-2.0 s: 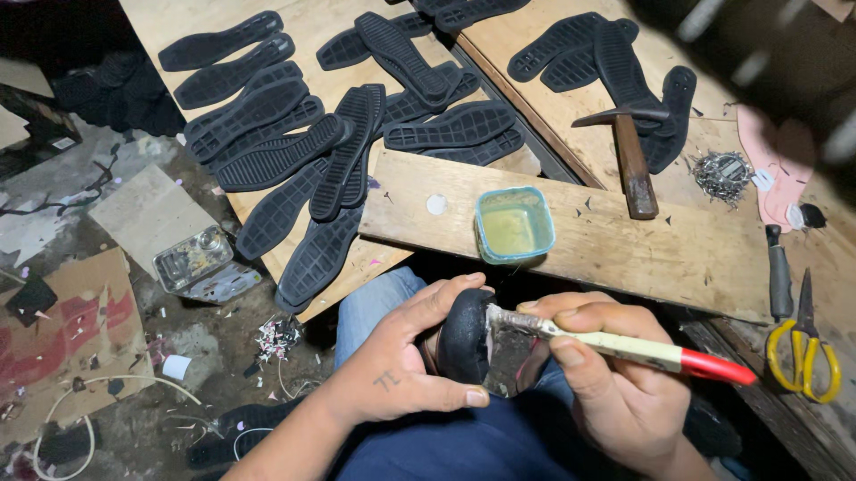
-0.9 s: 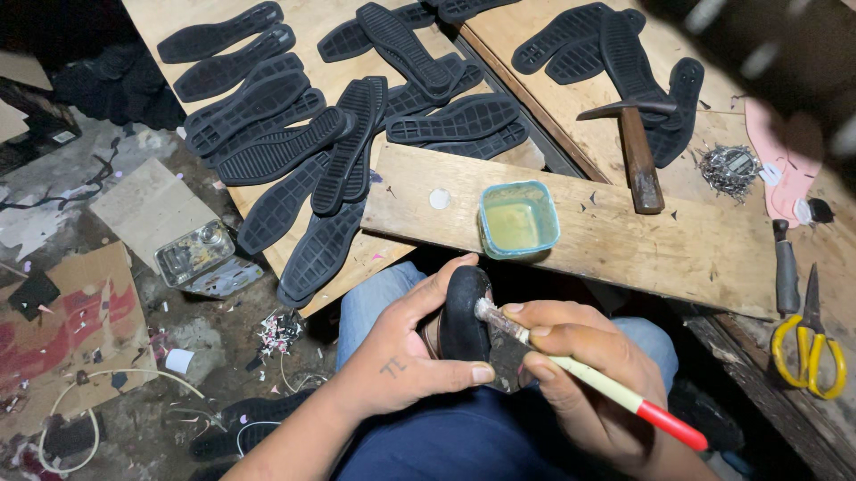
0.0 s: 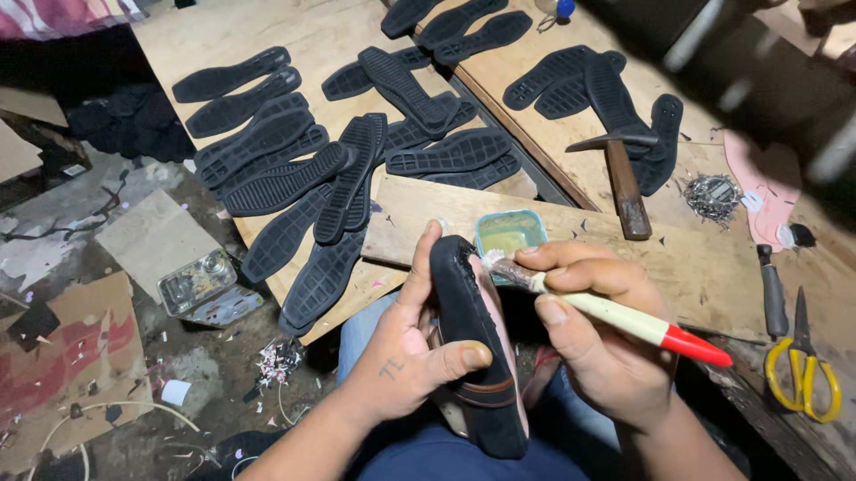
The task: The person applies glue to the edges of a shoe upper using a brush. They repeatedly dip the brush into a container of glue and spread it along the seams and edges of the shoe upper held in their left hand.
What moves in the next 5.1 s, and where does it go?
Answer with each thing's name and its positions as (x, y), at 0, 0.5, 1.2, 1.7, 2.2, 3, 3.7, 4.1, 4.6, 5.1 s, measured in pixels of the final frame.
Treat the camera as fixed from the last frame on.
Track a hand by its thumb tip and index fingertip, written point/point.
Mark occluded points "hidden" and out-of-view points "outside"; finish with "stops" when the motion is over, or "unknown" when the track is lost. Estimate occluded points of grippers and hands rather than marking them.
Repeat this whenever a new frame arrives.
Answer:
black shoe upper with brown strap on a last: (479, 345) (475, 346) (475, 350) (474, 354) (481, 354) (479, 358) (476, 363) stops
cream glue brush with red tip: (605, 310) (587, 302) (585, 315) (625, 323) (614, 327) (605, 331) (600, 339) (595, 343) (611, 339) (599, 336)
left hand: (482, 359)/(434, 228) (484, 357)/(445, 229) (482, 351)/(442, 229) (472, 347)/(451, 222) (491, 368)/(468, 232) (486, 364)/(465, 233) stops
right hand: (550, 309)/(561, 279) (535, 298)/(543, 272) (536, 315)/(539, 294) (560, 309)/(570, 283) (549, 307)/(561, 282) (546, 315)/(552, 292) (542, 328)/(546, 305) (542, 340)/(540, 314) (551, 337)/(550, 312) (540, 332)/(543, 308)

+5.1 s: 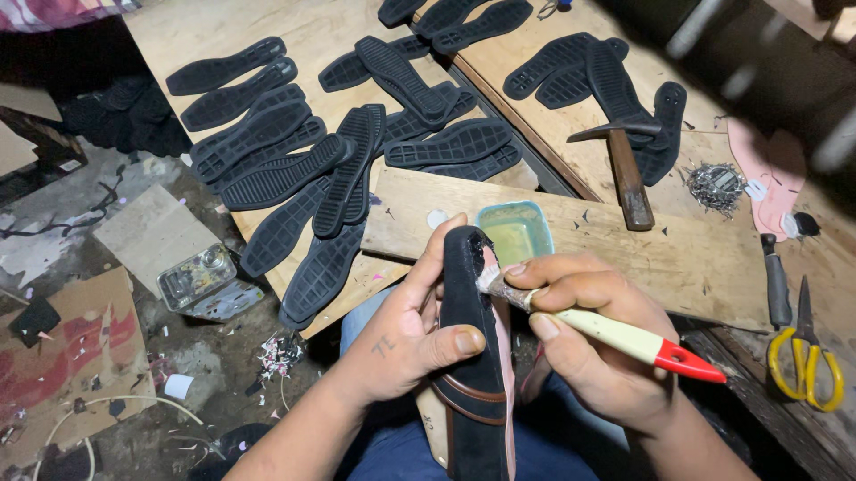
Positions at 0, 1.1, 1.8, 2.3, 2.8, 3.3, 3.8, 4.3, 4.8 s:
black shoe upper with brown strap on a last: (476, 361) (462, 354) (419, 346) (473, 344) (475, 347) (470, 347) (468, 345) stops
cream glue brush with red tip: (602, 329) (611, 268) (576, 210) (626, 270) (625, 280) (614, 300) (604, 310) (596, 319) (589, 331)
left hand: (474, 341)/(459, 223) (414, 335)/(464, 266) (373, 323)/(424, 291) (457, 359)/(460, 280) (464, 376)/(462, 286) (462, 375)/(458, 286) (463, 368)/(459, 282) (459, 359)/(458, 282) (458, 352)/(456, 279)
right hand: (542, 325)/(545, 301) (560, 287)/(557, 272) (552, 224)/(557, 218) (598, 271)/(605, 252) (592, 289)/(601, 265) (574, 303)/(586, 275) (563, 314)/(573, 287) (556, 319)/(563, 297) (550, 331)/(556, 306)

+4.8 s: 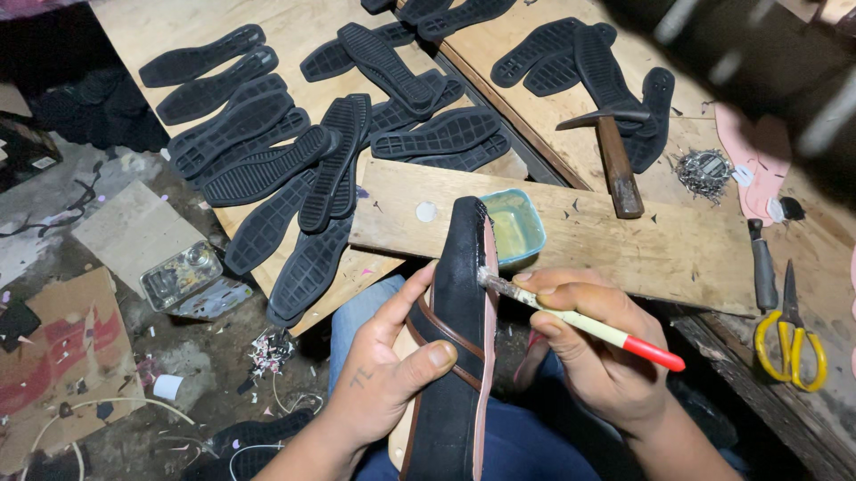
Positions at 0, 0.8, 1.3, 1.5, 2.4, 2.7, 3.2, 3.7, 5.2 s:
black shoe upper with brown strap on a last: (455, 337) (447, 339) (443, 338) (444, 335) (414, 343) (406, 341) (448, 343) (449, 343) (455, 350)
cream glue brush with red tip: (580, 322) (569, 343) (566, 363) (577, 363) (517, 221) (563, 208) (585, 335) (595, 330) (611, 304)
left hand: (449, 347)/(446, 273) (440, 337)/(438, 270) (434, 331)/(436, 266) (436, 332)/(435, 265) (375, 322)/(408, 279) (372, 319)/(403, 266) (432, 333)/(445, 269) (440, 340)/(447, 273) (446, 358)/(457, 284)
right hand: (541, 323)/(547, 298) (526, 343)/(541, 316) (524, 366)/(536, 336) (532, 361)/(543, 335) (504, 233)/(513, 222) (544, 220)/(547, 211) (537, 339)/(542, 314) (543, 338)/(548, 310) (566, 327)/(563, 297)

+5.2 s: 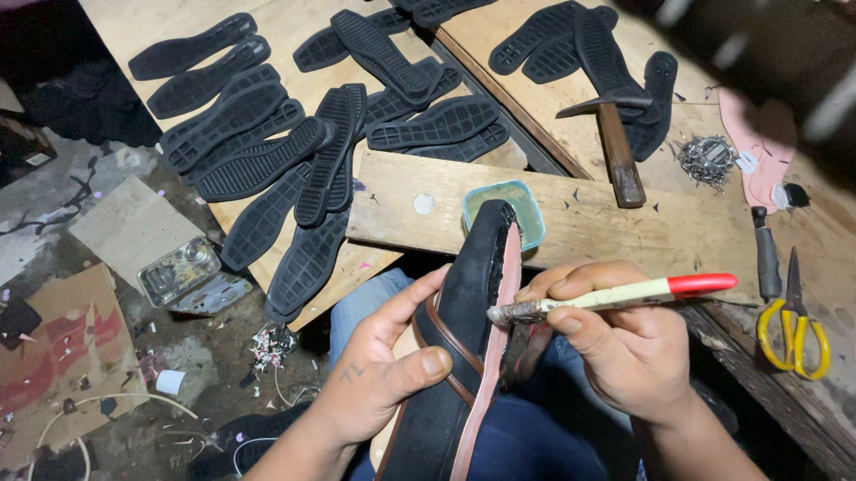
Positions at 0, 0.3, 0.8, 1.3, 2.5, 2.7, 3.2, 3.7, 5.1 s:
black shoe upper with brown strap on a last: (455, 345) (462, 343) (463, 344) (452, 340) (409, 304) (403, 308) (435, 300) (448, 304) (443, 300)
cream glue brush with red tip: (613, 297) (625, 282) (633, 254) (596, 288) (536, 207) (515, 204) (586, 281) (587, 317) (576, 363)
left hand: (445, 354)/(456, 277) (447, 365)/(458, 280) (446, 371)/(461, 282) (436, 336)/(454, 269) (362, 306)/(405, 269) (351, 307)/(406, 283) (399, 318)/(417, 266) (424, 332)/(426, 265) (433, 323)/(414, 268)
right hand: (566, 320)/(563, 290) (573, 303)/(574, 273) (582, 268)/(587, 243) (556, 312)/(551, 285) (523, 223)/(527, 211) (504, 223)/(512, 209) (550, 287)/(543, 267) (545, 328)/(539, 303) (515, 370)/(524, 344)

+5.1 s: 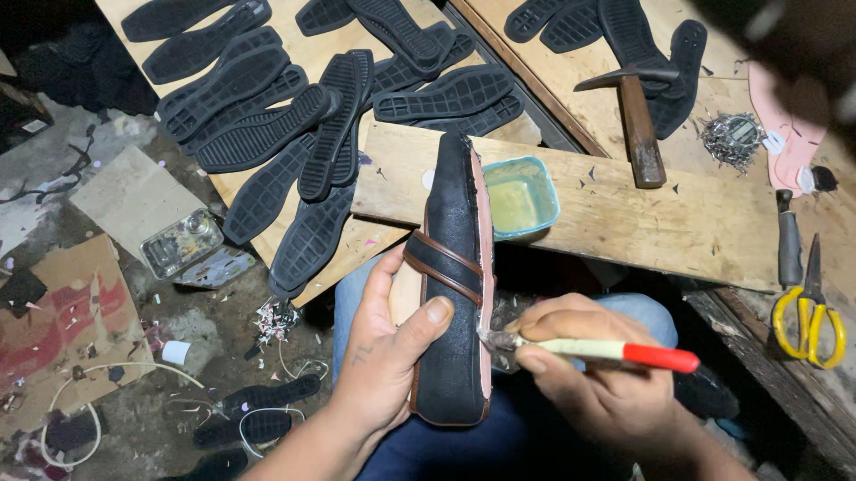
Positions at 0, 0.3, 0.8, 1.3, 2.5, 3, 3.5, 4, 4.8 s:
black shoe upper with brown strap on a last: (451, 281) (453, 282) (452, 283) (453, 286) (444, 270) (451, 277) (450, 280) (447, 283) (410, 274)
cream glue brush with red tip: (588, 349) (603, 332) (586, 367) (589, 353) (552, 382) (593, 353) (580, 388) (541, 387) (519, 185)
left hand: (441, 304)/(422, 246) (446, 313)/(428, 247) (445, 313)/(427, 250) (440, 305)/(430, 252) (442, 309)/(413, 244) (442, 310)/(425, 246) (442, 309)/(422, 248) (432, 299)/(423, 253) (371, 301)/(400, 258)
right hand: (525, 354)/(535, 328) (543, 337)/(541, 315) (529, 345)/(547, 323) (526, 341)/(540, 314) (496, 359)/(512, 333) (531, 363)/(536, 339) (515, 347)/(537, 329) (496, 359)/(507, 341) (507, 201)/(518, 190)

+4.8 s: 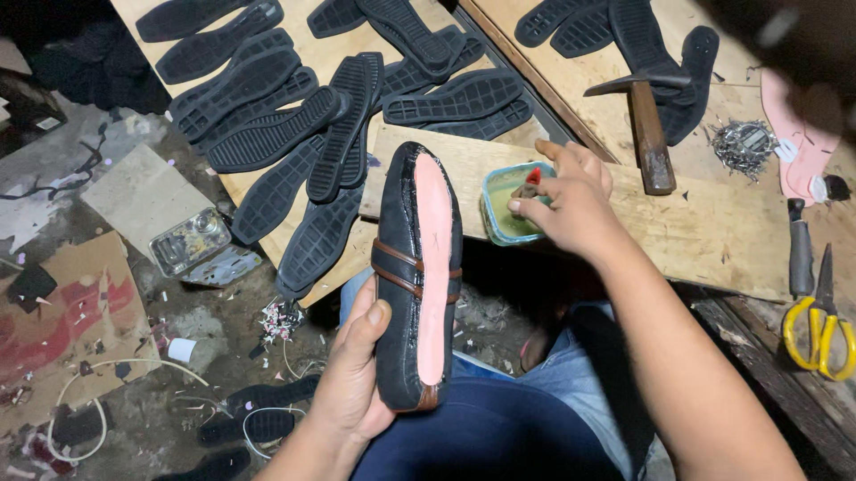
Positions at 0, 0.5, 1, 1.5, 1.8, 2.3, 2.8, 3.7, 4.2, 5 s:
black shoe upper with brown strap on a last: (417, 277) (438, 254) (463, 247) (459, 247) (457, 243) (454, 242) (447, 240) (453, 244) (448, 250) (451, 257)
cream glue brush with red tip: (527, 190) (618, 261) (615, 338) (600, 362) (596, 372) (593, 368) (591, 402) (596, 386) (591, 411) (590, 398)
left hand: (379, 303)/(408, 261) (413, 292)/(414, 233) (446, 306)/(427, 232) (457, 314)/(422, 234) (456, 313)/(417, 234) (453, 314)/(412, 233) (444, 300)/(409, 230) (448, 297)/(417, 233) (437, 282)/(420, 237) (432, 274)/(435, 245)
right hand: (515, 205)/(526, 194) (582, 266)/(567, 251) (561, 342)/(557, 317) (541, 346)/(548, 317) (537, 351)/(549, 321) (531, 348)/(542, 321) (531, 383)/(542, 357) (534, 379)/(543, 346) (531, 391)/(539, 367) (535, 385)/(536, 360)

